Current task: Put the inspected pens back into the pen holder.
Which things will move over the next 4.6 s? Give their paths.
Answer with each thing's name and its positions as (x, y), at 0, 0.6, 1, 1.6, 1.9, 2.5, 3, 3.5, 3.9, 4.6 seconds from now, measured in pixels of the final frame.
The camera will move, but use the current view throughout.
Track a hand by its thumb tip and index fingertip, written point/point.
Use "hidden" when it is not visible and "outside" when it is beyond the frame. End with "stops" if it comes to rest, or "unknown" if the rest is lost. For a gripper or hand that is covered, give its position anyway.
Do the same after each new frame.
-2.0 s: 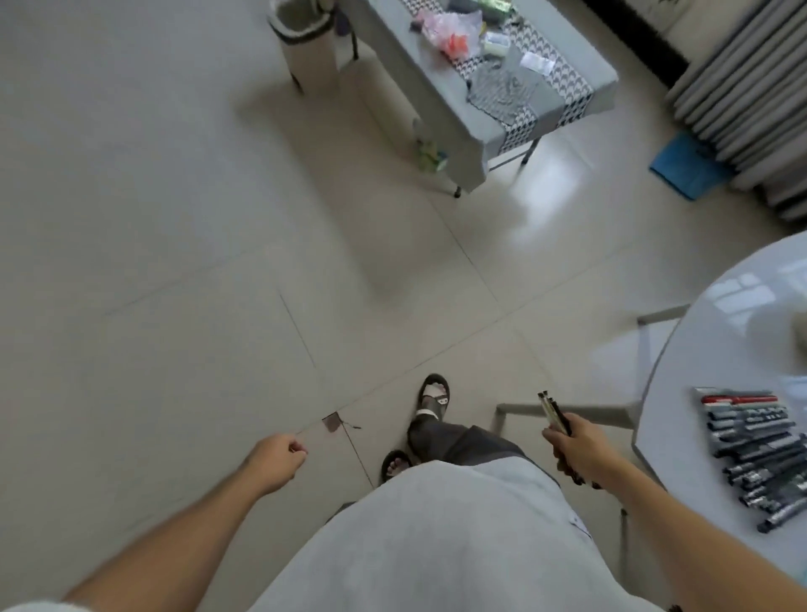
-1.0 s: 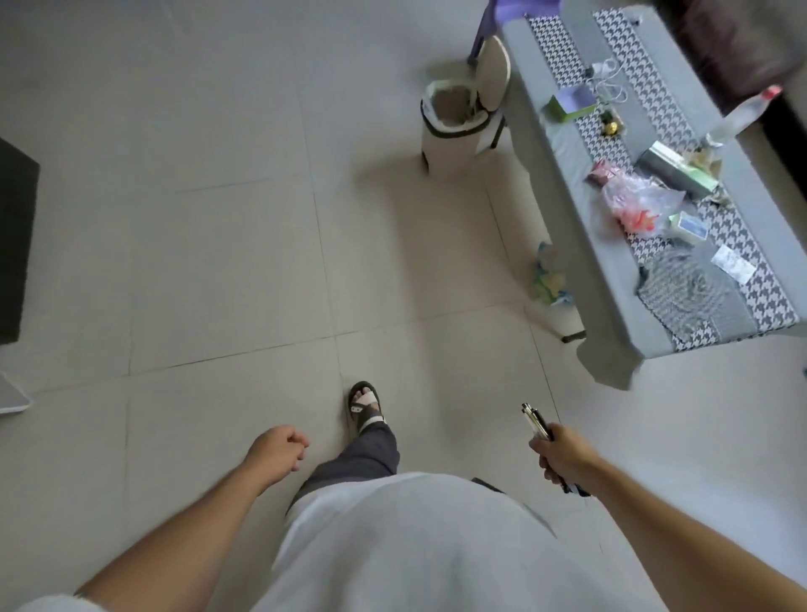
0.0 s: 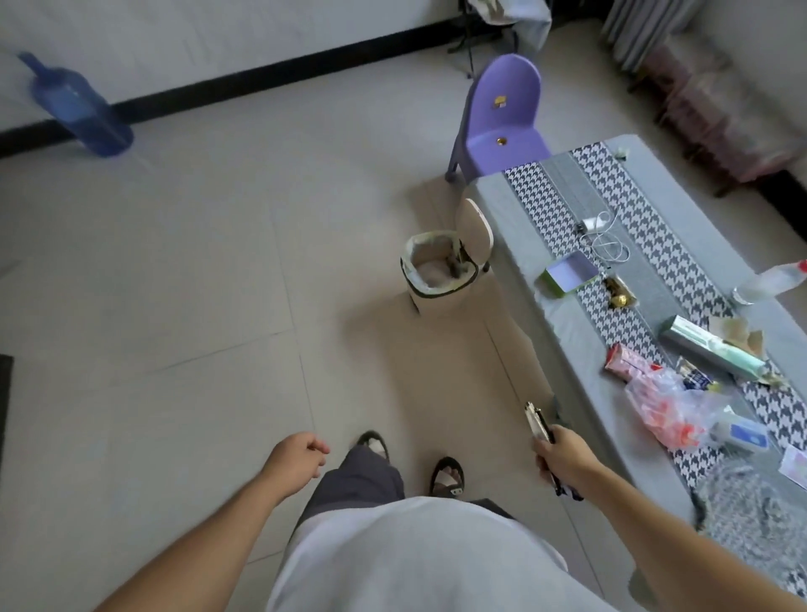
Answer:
small bunch of black and pale pens: (549, 445) (505, 288) (473, 232) (442, 231) (426, 227) hidden hidden hidden hidden hidden
left hand: (312, 459)/(324, 459) (312, 292)/(319, 297) (342, 244)/(350, 248) (329, 266)/(337, 265) (323, 252)/(331, 251) (362, 220)/(364, 229) (452, 304)/(451, 313) (548, 438)/(542, 449) (677, 590)/(666, 596) outside
right hand: (541, 448)/(545, 453) (504, 299)/(505, 303) (470, 238)/(470, 242) (447, 236)/(449, 240) (450, 240)/(446, 246) (473, 332)/(470, 329) (459, 509)/(457, 503) outside outside outside

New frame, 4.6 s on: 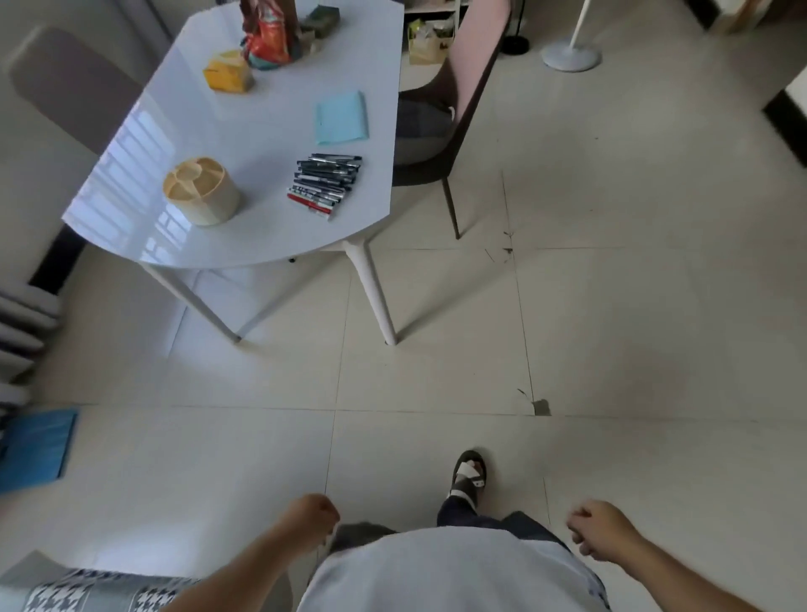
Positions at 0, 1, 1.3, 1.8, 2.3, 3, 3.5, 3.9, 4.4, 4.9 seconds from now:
round beige pen holder: (202, 192) (202, 192) (202, 192) (202, 192) (199, 191) (243, 217) stops
bunch of solid black pens: (327, 177) (327, 177) (327, 177) (327, 177) (327, 177) (327, 177) (327, 177) (319, 143) (315, 165) (319, 151)
left hand: (324, 525)/(334, 530) (382, 257)/(392, 260) (403, 228)/(407, 236) (332, 184)/(331, 187) (206, 191)/(196, 213) (259, 225)/(255, 236) stops
right hand: (581, 534)/(580, 539) (523, 225)/(523, 230) (477, 183)/(479, 186) (397, 134)/(395, 136) (368, 145)/(364, 146) (328, 153)/(335, 154) (333, 155)/(339, 146) (327, 148)/(328, 147) (322, 172)/(327, 166) (320, 162)/(328, 155)

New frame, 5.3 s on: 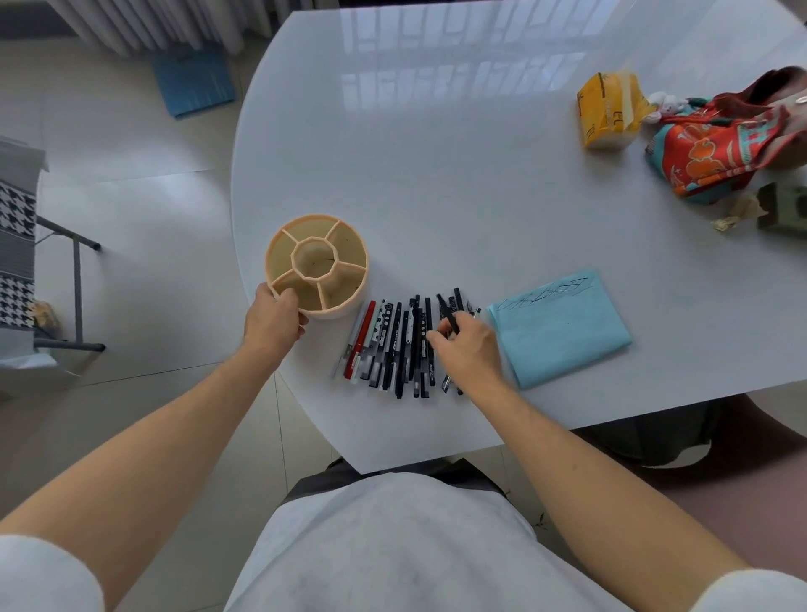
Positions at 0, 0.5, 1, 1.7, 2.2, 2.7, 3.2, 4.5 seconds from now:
bunch of solid black pens: (453, 321) (408, 340) (454, 330) (417, 341) (411, 239) (367, 272) (367, 257) (367, 257)
single black pen: hidden hidden hidden hidden hidden hidden (435, 342) (411, 265)
left hand: (287, 295)/(289, 290) (288, 295)/(290, 290) (287, 295)/(290, 289) (289, 295)/(289, 288) (301, 298)/(297, 292) (307, 298)/(301, 300) (298, 287)/(288, 288) (290, 280)/(292, 278)
right hand: (435, 334)/(441, 337) (395, 344)/(407, 347) (451, 339)/(455, 349) (407, 343)/(420, 350) (408, 226)/(395, 223) (375, 245)/(374, 239) (456, 265)/(444, 264) (409, 269)/(404, 267)

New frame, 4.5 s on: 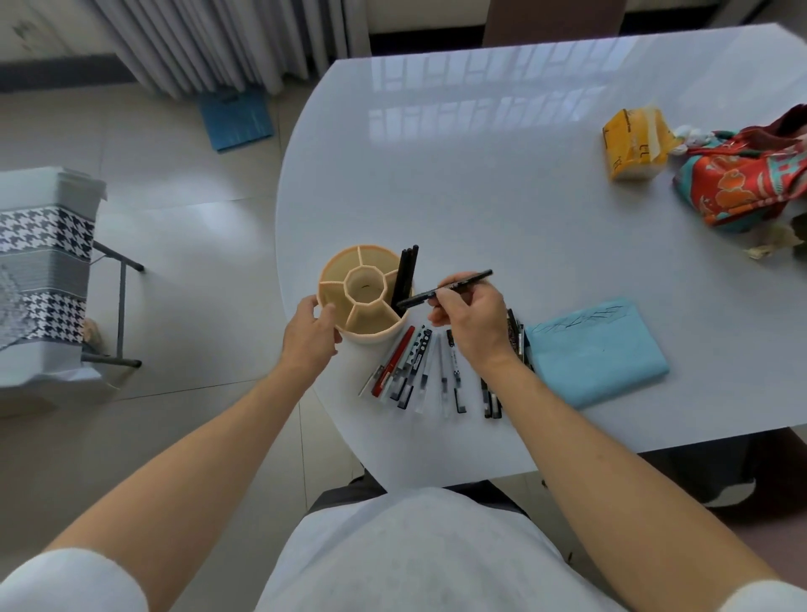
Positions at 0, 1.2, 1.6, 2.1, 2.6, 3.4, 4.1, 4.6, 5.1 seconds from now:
single black pen: (445, 289) (419, 309) stops
bunch of black and clear gel pens: (492, 394) (470, 344) (503, 353) (492, 356) (494, 369) (536, 346) (519, 340) (449, 290) (397, 266)
left hand: (329, 302)/(329, 300) (330, 301)/(332, 306) (330, 301)/(330, 306) (330, 301)/(332, 308) (330, 301)/(331, 307) (329, 302)/(330, 308) (335, 304)/(329, 311) (326, 305)/(316, 292) (351, 314)/(320, 298)
right hand: (444, 294)/(438, 291) (467, 364)/(472, 370) (493, 367)/(499, 376) (485, 374)/(495, 379) (486, 378)/(496, 389) (516, 366)/(527, 375) (493, 352)/(503, 365) (440, 286)/(442, 281) (408, 272)/(417, 260)

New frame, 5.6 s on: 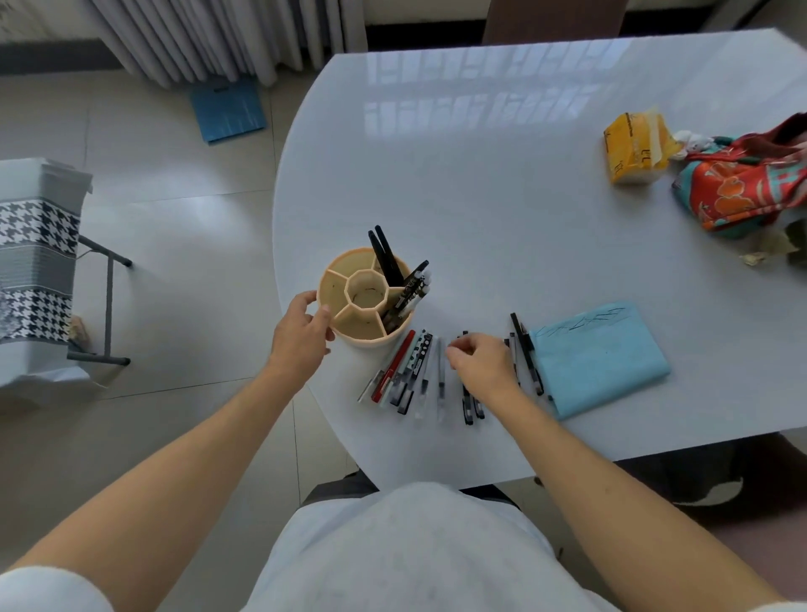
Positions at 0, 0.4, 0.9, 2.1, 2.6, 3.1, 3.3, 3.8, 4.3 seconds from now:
bunch of black-and-white patterned pens: (411, 370) (409, 366) (422, 376) (392, 295) stops
red pen: (392, 366) (392, 366) (392, 366) (392, 366) (384, 364) (424, 351) (428, 327) (418, 335) (449, 298)
right hand: (451, 350)/(446, 351) (411, 356)/(428, 361) (404, 349)/(426, 362) (452, 325)/(452, 326) (388, 357)/(404, 362) (425, 343)/(425, 358) (443, 332)/(438, 340) (419, 315)/(434, 325) (442, 300)/(438, 312)

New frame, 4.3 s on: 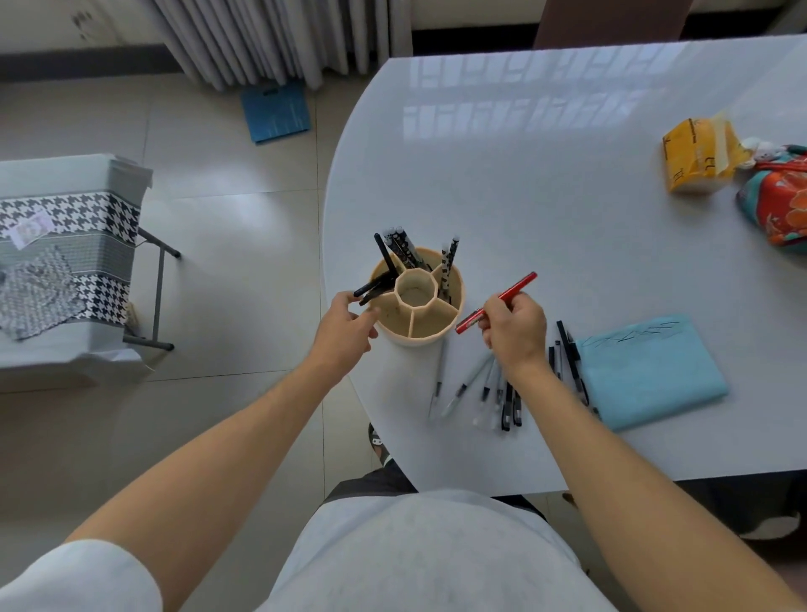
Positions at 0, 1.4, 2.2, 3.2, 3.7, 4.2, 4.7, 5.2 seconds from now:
red pen: (497, 302) (459, 278) stops
bunch of translucent white pens: (472, 382) (470, 362) (505, 349) (434, 324) (444, 319) stops
bunch of slim black capped pens: (555, 370) (555, 370) (555, 370) (555, 370) (557, 374) (552, 382) (547, 378) (512, 366)
left hand: (374, 303)/(361, 297) (378, 309)/(371, 303) (384, 312)/(369, 303) (401, 332)/(369, 315) (396, 338)/(374, 311) stops
right hand: (491, 303)/(486, 315) (426, 372)/(485, 339) (495, 336)/(498, 331) (443, 296)/(446, 289) (556, 376)/(558, 368) (567, 375)/(571, 367) (543, 383)/(547, 383) (499, 380)/(519, 372)

